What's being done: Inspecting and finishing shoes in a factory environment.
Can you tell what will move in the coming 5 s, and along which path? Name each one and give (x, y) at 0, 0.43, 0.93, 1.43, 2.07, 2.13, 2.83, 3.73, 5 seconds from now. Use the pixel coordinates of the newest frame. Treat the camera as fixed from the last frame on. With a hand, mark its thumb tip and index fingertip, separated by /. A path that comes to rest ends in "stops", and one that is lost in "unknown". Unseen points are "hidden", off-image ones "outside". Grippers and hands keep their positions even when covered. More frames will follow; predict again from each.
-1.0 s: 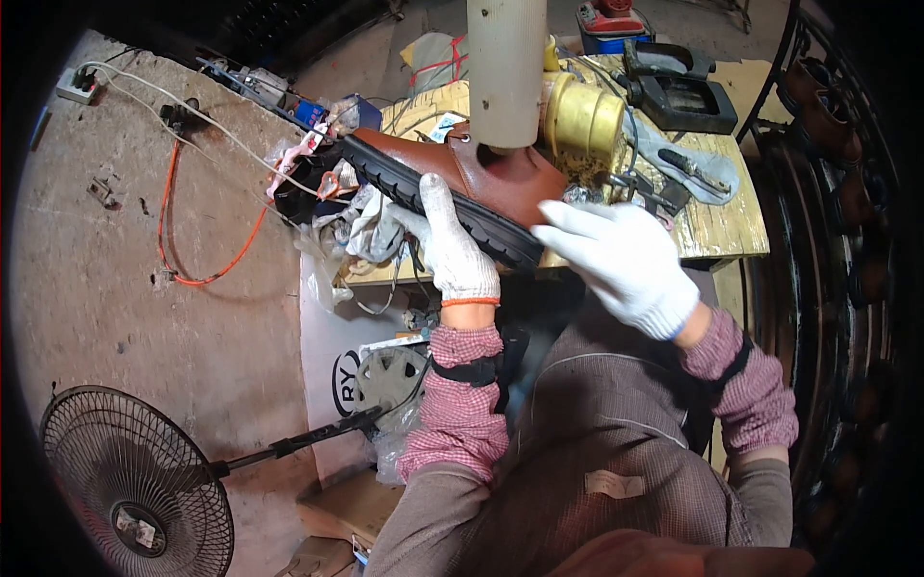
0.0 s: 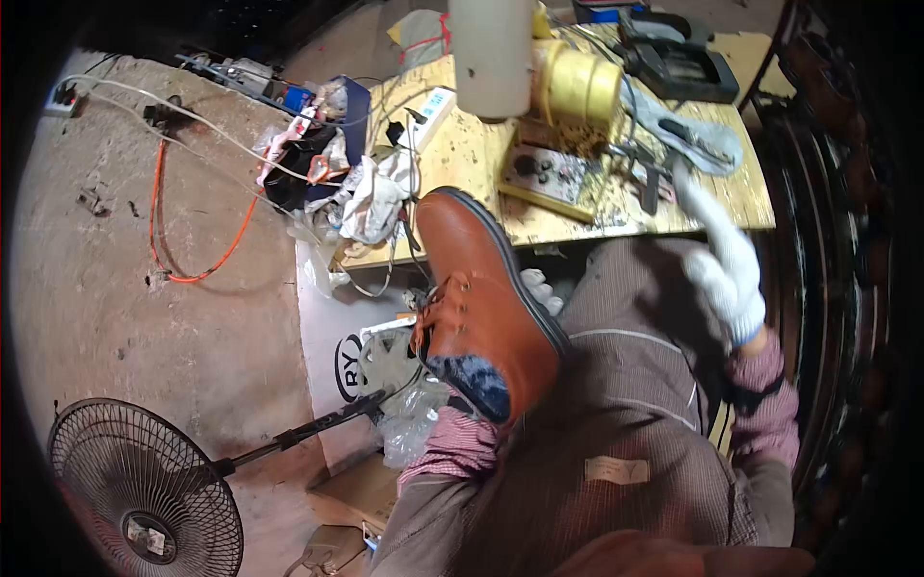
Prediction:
brown leather boot: (484, 303) (497, 311) (479, 267) (524, 284) (541, 302) (546, 300) (542, 300) (590, 270) hidden
small metal spray gun with blue hose: (644, 172) (644, 172) (644, 172) (636, 143) (661, 200) (671, 232) (629, 312) (624, 143) (624, 143)
left hand: (474, 285)/(510, 267) (519, 292)/(554, 279) (520, 236)/(550, 224) (508, 264)/(534, 249) (523, 301)/(550, 287) (527, 304)/(553, 290) (488, 287)/(515, 266) (517, 257)/(571, 241) (573, 268)/(624, 254)
right hand: (681, 258)/(678, 187) (606, 442)/(578, 418) (694, 203)/(697, 176) (657, 158)/(673, 140) (659, 216)/(625, 217) (656, 249)/(626, 233) (614, 329)/(627, 324) (655, 394)/(640, 360) (674, 415)/(695, 388)

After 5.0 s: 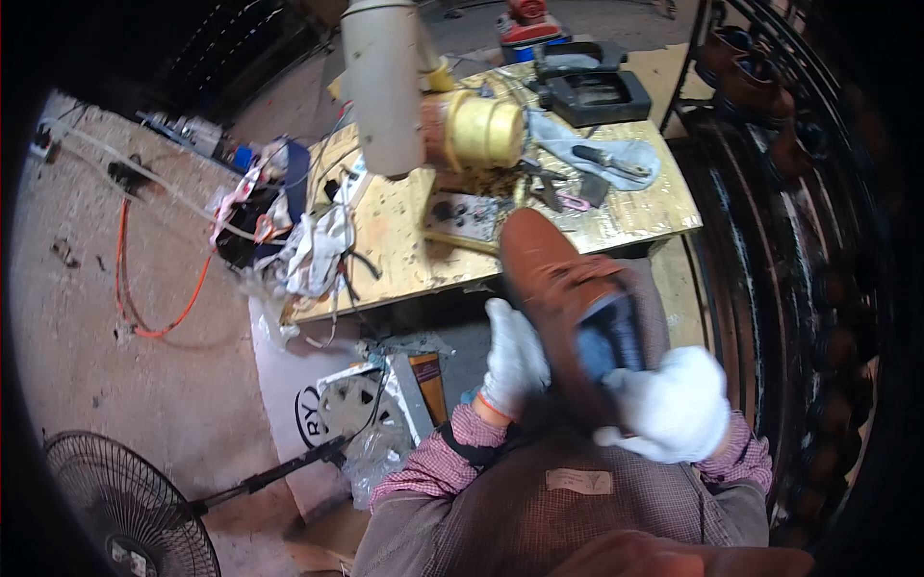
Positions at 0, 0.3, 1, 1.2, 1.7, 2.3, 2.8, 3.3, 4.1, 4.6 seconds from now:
brown leather boot: (575, 310) (448, 268) (442, 268) (433, 246) (351, 181) (373, 237) (354, 225) (360, 246) (416, 271) (708, 288)
left hand: (500, 305)/(550, 285) (429, 294)/(449, 274) (371, 276)/(419, 243) (374, 251)/(410, 230) (335, 174)/(299, 210) (340, 239)/(312, 258) (299, 245)/(327, 224) (307, 287)/(344, 251) (365, 288)/(393, 251) (533, 275)/(568, 252)
right hand: (615, 428)/(633, 399) (581, 381)/(563, 329) (604, 356)/(595, 314) (607, 358)/(598, 319) (600, 310)/(588, 275) (543, 341)/(534, 338) (620, 357)/(618, 347) (610, 346)/(607, 332) (595, 347)/(587, 298) (694, 392)/(726, 348)

